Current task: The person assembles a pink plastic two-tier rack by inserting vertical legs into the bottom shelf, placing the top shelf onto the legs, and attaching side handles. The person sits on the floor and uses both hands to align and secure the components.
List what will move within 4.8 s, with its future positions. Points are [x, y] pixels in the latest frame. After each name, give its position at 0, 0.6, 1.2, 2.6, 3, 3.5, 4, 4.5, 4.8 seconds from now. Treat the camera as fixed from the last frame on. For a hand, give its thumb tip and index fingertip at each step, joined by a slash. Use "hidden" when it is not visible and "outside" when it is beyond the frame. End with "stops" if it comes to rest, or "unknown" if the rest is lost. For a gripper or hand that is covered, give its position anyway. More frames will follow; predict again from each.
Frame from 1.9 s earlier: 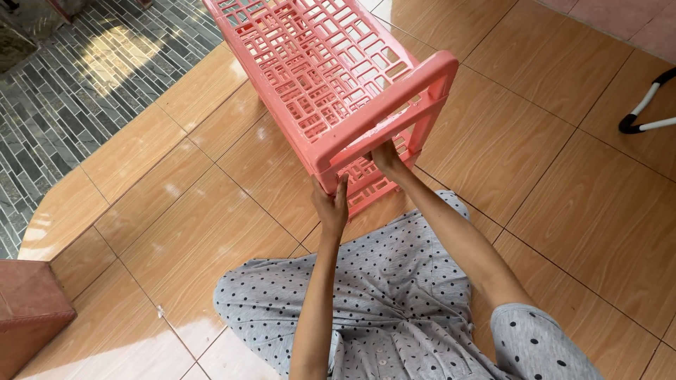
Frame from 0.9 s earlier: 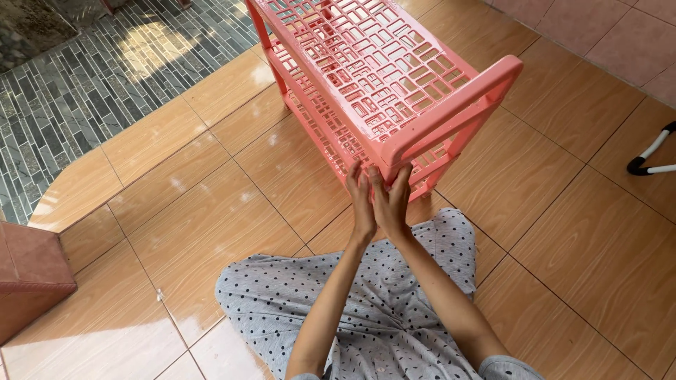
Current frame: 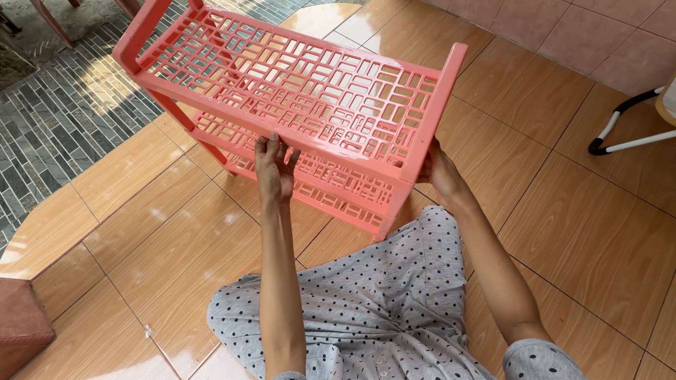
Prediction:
pink plastic tiered rack: [301, 118] [285, 128] [296, 128] [317, 126] [323, 122] [355, 119] [351, 127] stops
left hand: [272, 135]/[272, 135] [321, 142]/[316, 139] [334, 131]/[331, 131] [358, 216]/[344, 197] [258, 185]/[260, 176] [304, 191]/[325, 193] [306, 191]/[325, 196] [308, 190]/[328, 191] [312, 189]/[330, 193]
right hand: [435, 135]/[410, 141] [502, 91]/[483, 105] [391, 122]/[395, 145] [365, 149]/[366, 137] [376, 194]/[384, 179] [362, 179]/[359, 190] [339, 168]/[331, 182] [367, 159]/[364, 163] [370, 197]/[374, 207]

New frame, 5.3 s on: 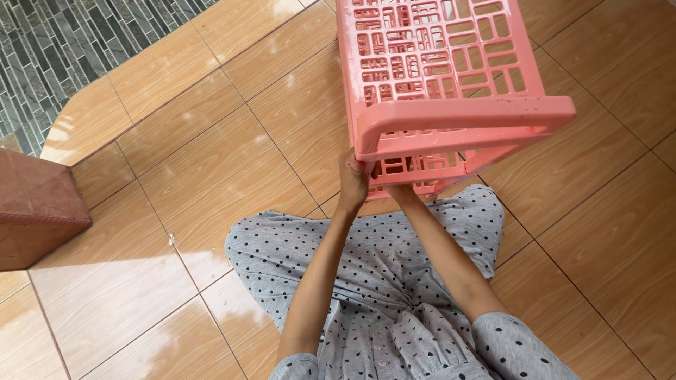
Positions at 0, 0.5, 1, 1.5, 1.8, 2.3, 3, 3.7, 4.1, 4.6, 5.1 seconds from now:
pink plastic tiered rack: [433, 84] [421, 80] [416, 68] [410, 78] [370, 66] [366, 61] [368, 64] [367, 72] stops
left hand: [352, 163]/[371, 164] [349, 163]/[369, 168] [347, 167]/[367, 168] [336, 170]/[358, 172] [276, 130]/[296, 135] [351, 143]/[275, 127] [199, 80]/[168, 62] [299, 66]/[279, 40] [296, 61]/[279, 33] [286, 59]/[274, 34] [288, 57]/[277, 33]
right hand: [370, 163]/[371, 151] [377, 166]/[379, 156] [375, 193]/[379, 178] [564, 25]/[554, 18] [450, 49]/[426, 51] [432, 38]/[430, 44] [420, 80]/[402, 93] [448, 66]/[466, 41] [459, 48]/[476, 10] [457, 49]/[473, 14] [465, 44]/[480, 14]

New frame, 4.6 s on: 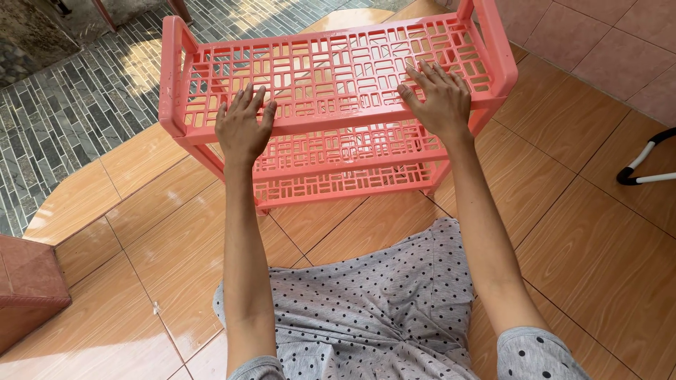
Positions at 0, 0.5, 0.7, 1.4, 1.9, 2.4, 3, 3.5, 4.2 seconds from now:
right hand: [401, 86]/[410, 65] [407, 83]/[414, 65] [407, 83]/[414, 66] [407, 83]/[414, 68] [407, 83]/[413, 68] [406, 83]/[413, 69] [408, 82]/[413, 68] [408, 86]/[413, 71] [473, 61]/[474, 40]

